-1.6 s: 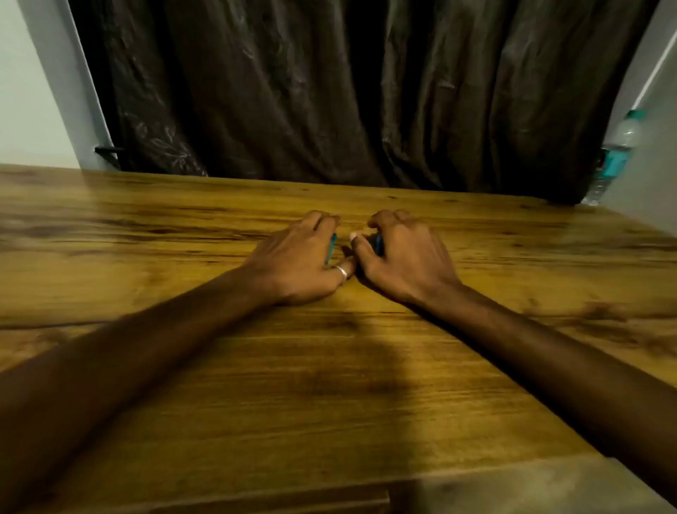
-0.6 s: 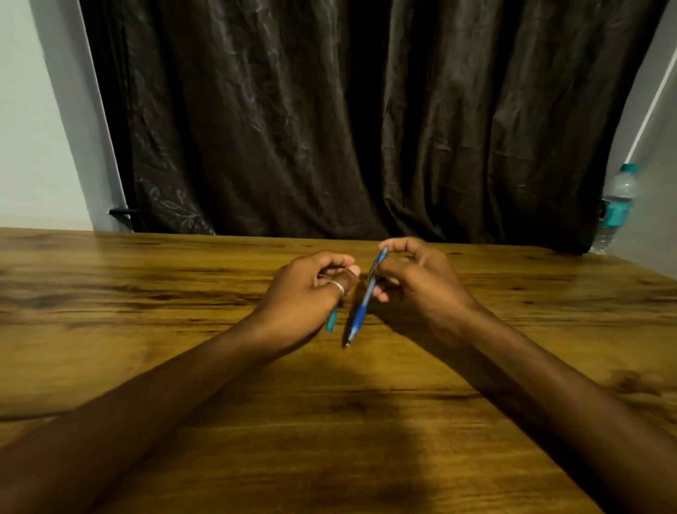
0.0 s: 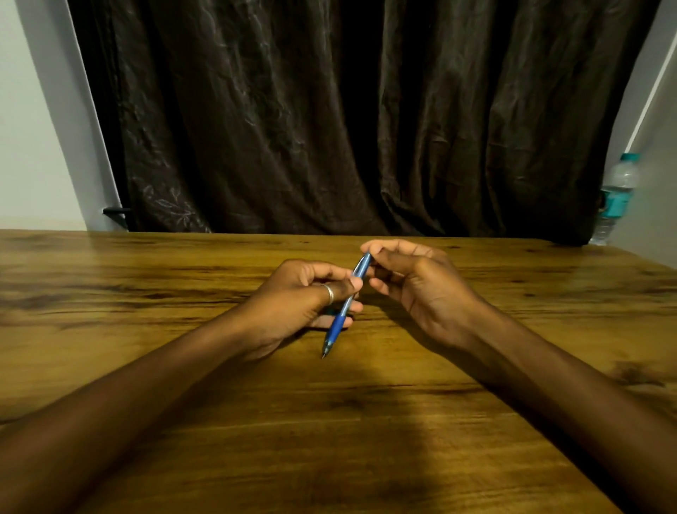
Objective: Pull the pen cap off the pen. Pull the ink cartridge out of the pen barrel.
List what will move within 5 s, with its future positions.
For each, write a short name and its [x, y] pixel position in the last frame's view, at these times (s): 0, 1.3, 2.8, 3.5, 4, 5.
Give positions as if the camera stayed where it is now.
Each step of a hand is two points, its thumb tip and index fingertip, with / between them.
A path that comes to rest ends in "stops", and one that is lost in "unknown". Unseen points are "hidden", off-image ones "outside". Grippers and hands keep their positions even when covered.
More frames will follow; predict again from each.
blue mechanical pencil: [345, 305] [334, 294] [325, 283] [321, 280] [316, 283] [304, 291]
small translucent pencil end cap: [368, 255] [374, 303] [378, 307] [378, 307] hidden hidden
tiny white pencil eraser: hidden [356, 243] [358, 260] [373, 297] [385, 327] [385, 327]
left hand: [354, 288]/[363, 280] [349, 274]/[353, 276] [345, 266]/[353, 279] [336, 268]/[343, 276] [336, 275]/[335, 289] [330, 309]/[327, 302]
right hand: [373, 251]/[361, 249] [380, 308]/[373, 313] [363, 261]/[358, 262] [386, 307]/[384, 310] [380, 314]/[387, 315] [352, 295]/[342, 299]

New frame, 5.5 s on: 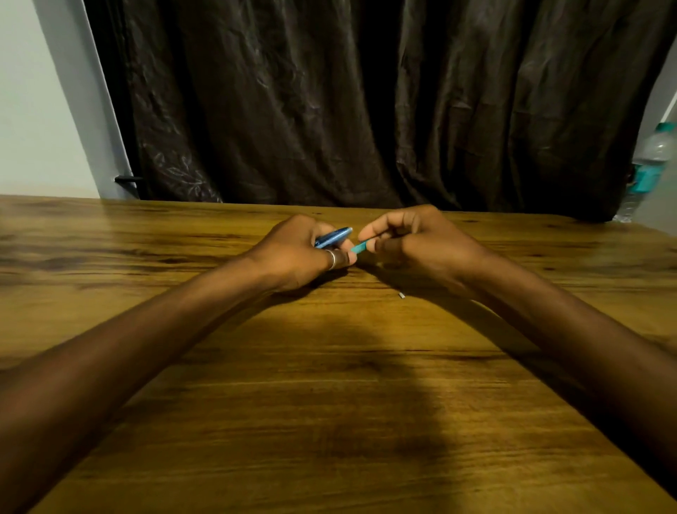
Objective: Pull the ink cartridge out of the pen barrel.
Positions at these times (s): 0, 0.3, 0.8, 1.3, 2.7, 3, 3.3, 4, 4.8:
blue mechanical pencil: [319, 243] [316, 236] [316, 234] [316, 231] [297, 213] [291, 204] [289, 205] [298, 219] [299, 220]
teal lead refill tube: [347, 254] [341, 251] [339, 252] [335, 254] [332, 231] [329, 219] [326, 221] [331, 237] [326, 235]
small teal tube cap: [367, 245] [366, 239] [364, 239] [373, 230] [345, 276] stops
left hand: [354, 255]/[356, 255] [351, 255]/[351, 253] [351, 249]/[352, 247] [351, 251]/[348, 247] [342, 228]/[338, 220] [339, 216]/[328, 207] [338, 218]/[326, 214] [334, 239]/[339, 233] [332, 234]/[338, 231]
right hand: [373, 245]/[361, 240] [372, 241]/[363, 232] [368, 241]/[362, 231] [378, 231]/[375, 219] [362, 242]/[355, 229] [356, 246]/[349, 234] [355, 246]/[350, 233] [362, 248]/[353, 235] [356, 258]/[348, 242]

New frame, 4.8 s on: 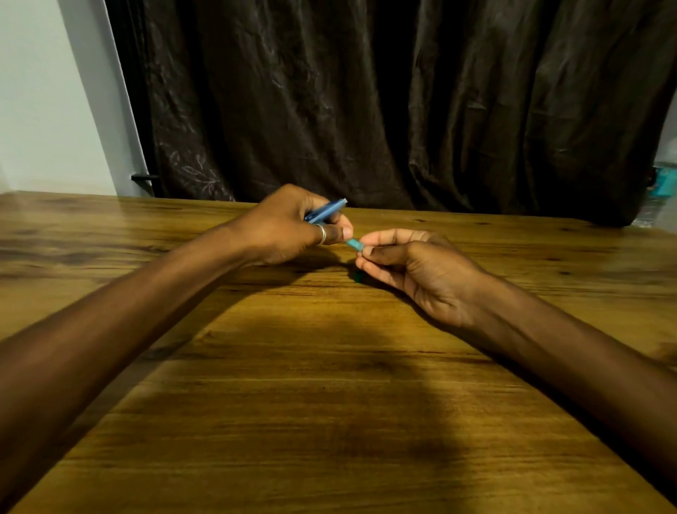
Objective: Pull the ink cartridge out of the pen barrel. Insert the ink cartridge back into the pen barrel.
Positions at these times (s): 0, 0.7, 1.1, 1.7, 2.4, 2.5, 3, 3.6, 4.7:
blue mechanical pencil: [312, 219] [315, 241] [309, 248] [319, 264] [316, 254] [310, 256] [307, 259] [311, 260] [315, 262]
teal lead refill tube: [340, 235] [338, 261] [321, 271] [334, 294] stops
thin pencil lead: hidden [366, 255] [391, 240] [385, 240] [400, 224] [396, 223] [381, 225] [374, 231] [368, 228]
left hand: [345, 234]/[351, 232] [350, 258]/[350, 262] [343, 266]/[332, 275] [354, 288]/[353, 286] [342, 231]/[361, 238] [342, 231]/[364, 235] [343, 229]/[365, 234] [346, 231]/[369, 234] [350, 231]/[363, 230]
right hand: [368, 258]/[361, 243] [376, 250]/[370, 240] [410, 224]/[405, 219] [409, 224]/[402, 219] [408, 218]/[404, 209] [406, 220]/[402, 210] [406, 217]/[405, 204] [388, 225]/[389, 212] [375, 238]/[373, 223]

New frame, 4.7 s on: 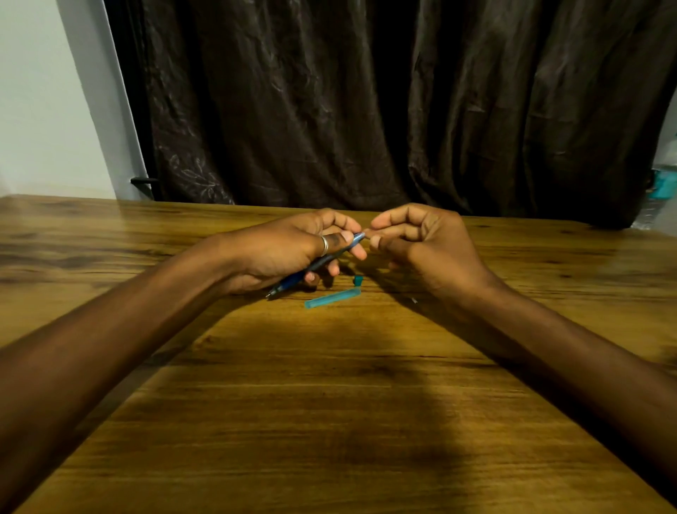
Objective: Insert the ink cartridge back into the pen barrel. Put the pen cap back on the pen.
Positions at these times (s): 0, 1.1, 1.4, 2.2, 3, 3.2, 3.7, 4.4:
blue mechanical pencil: [315, 266] [316, 262] [316, 240] [315, 235] [319, 237] [323, 239] [324, 266] [331, 254]
teal lead refill tube: [332, 298] [331, 297] [337, 261] [340, 252] [346, 257] [348, 257] [346, 287] [342, 289]
small teal tube cap: [358, 281] [360, 278] [364, 246] [365, 246] [371, 253] [371, 252] [369, 285] [368, 287]
tiny white pencil eraser: [414, 300] [414, 300] [414, 300] [414, 300] [414, 300] [414, 300] [414, 300] [389, 233]
left hand: [350, 234]/[363, 234] [343, 304]/[339, 281] [346, 261]/[351, 259] [347, 257]/[352, 254] [354, 262]/[360, 249] [358, 259]/[358, 246] [356, 289]/[351, 283] [362, 230]/[381, 232]
right hand: [374, 241]/[373, 227] [362, 267]/[353, 263] [369, 250]/[363, 242] [370, 248]/[365, 237] [373, 256]/[375, 234] [374, 252]/[379, 236] [401, 292]/[405, 289] [398, 237]/[395, 220]

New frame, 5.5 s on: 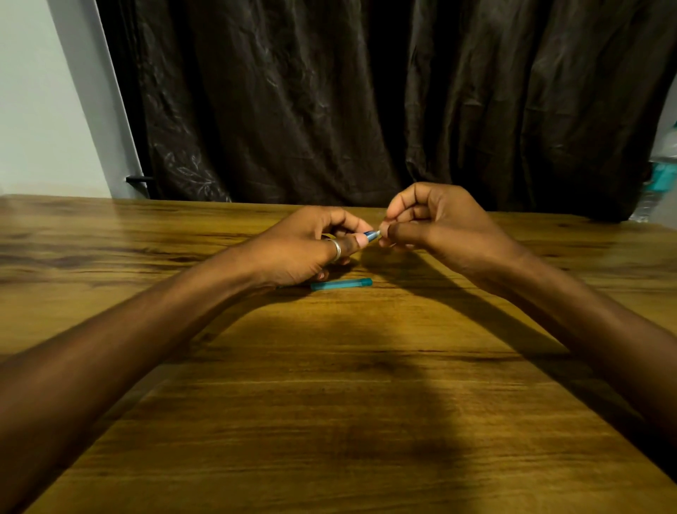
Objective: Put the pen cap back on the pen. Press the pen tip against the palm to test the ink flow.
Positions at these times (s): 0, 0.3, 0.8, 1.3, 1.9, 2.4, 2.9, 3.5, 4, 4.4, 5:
blue mechanical pencil: [333, 259] [332, 258] [331, 260] [332, 259] [335, 257] [351, 256] [338, 254] [339, 259] [341, 254] [370, 231] [425, 236]
small translucent pencil end cap: hidden hidden hidden hidden hidden [398, 276] [387, 228] [382, 234] [380, 225] [412, 193] [448, 178]
tiny white pencil eraser: [380, 232] [379, 232] [379, 234] [379, 234] [381, 233] [395, 232] [381, 229] hidden hidden hidden hidden
left hand: [366, 238]/[375, 233] [364, 238]/[374, 234] [364, 240]/[372, 237] [364, 240]/[371, 235] [367, 238]/[375, 232] [383, 237]/[390, 234] [368, 235]/[376, 232] [370, 240]/[374, 236] [371, 233]/[370, 219] [374, 241]/[380, 248] [405, 217]/[423, 278]
right hand: [388, 234]/[388, 220] [387, 235]/[389, 220] [386, 238]/[389, 221] [385, 239]/[387, 220] [398, 245]/[398, 241] [402, 273]/[393, 272] [399, 231]/[395, 212] [389, 235]/[388, 217] [383, 226]/[377, 215] [408, 188]/[399, 197] [454, 163]/[431, 192]

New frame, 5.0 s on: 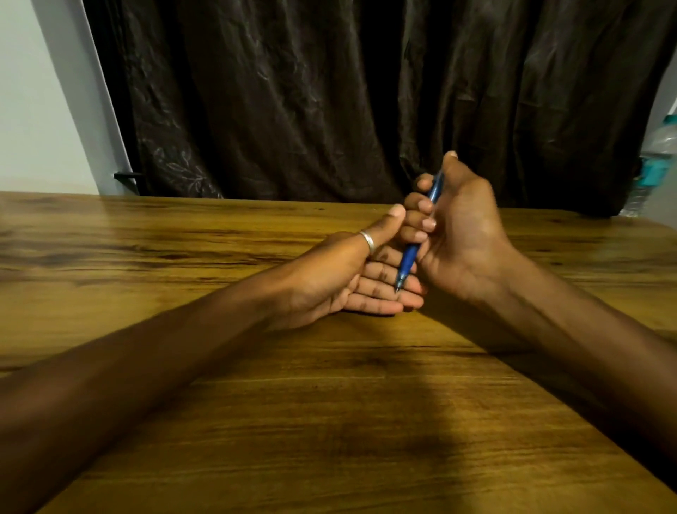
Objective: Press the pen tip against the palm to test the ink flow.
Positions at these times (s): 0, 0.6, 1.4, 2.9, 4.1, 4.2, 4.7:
blue mechanical pencil: [419, 231] [425, 245] [428, 243] [429, 246] [436, 241] stops
small translucent pencil end cap: [441, 173] [446, 184] [448, 182] [446, 188] [455, 182] stops
left hand: [399, 212]/[416, 273] [384, 201]/[418, 283] [393, 210]/[424, 290] [413, 239]/[430, 288] [407, 325]/[429, 277] [407, 324]/[431, 277] [410, 322]/[434, 282]
right hand: [447, 157]/[424, 186] [444, 174]/[438, 202] [445, 174]/[442, 202] [443, 178]/[438, 202] [452, 175]/[447, 192] stops

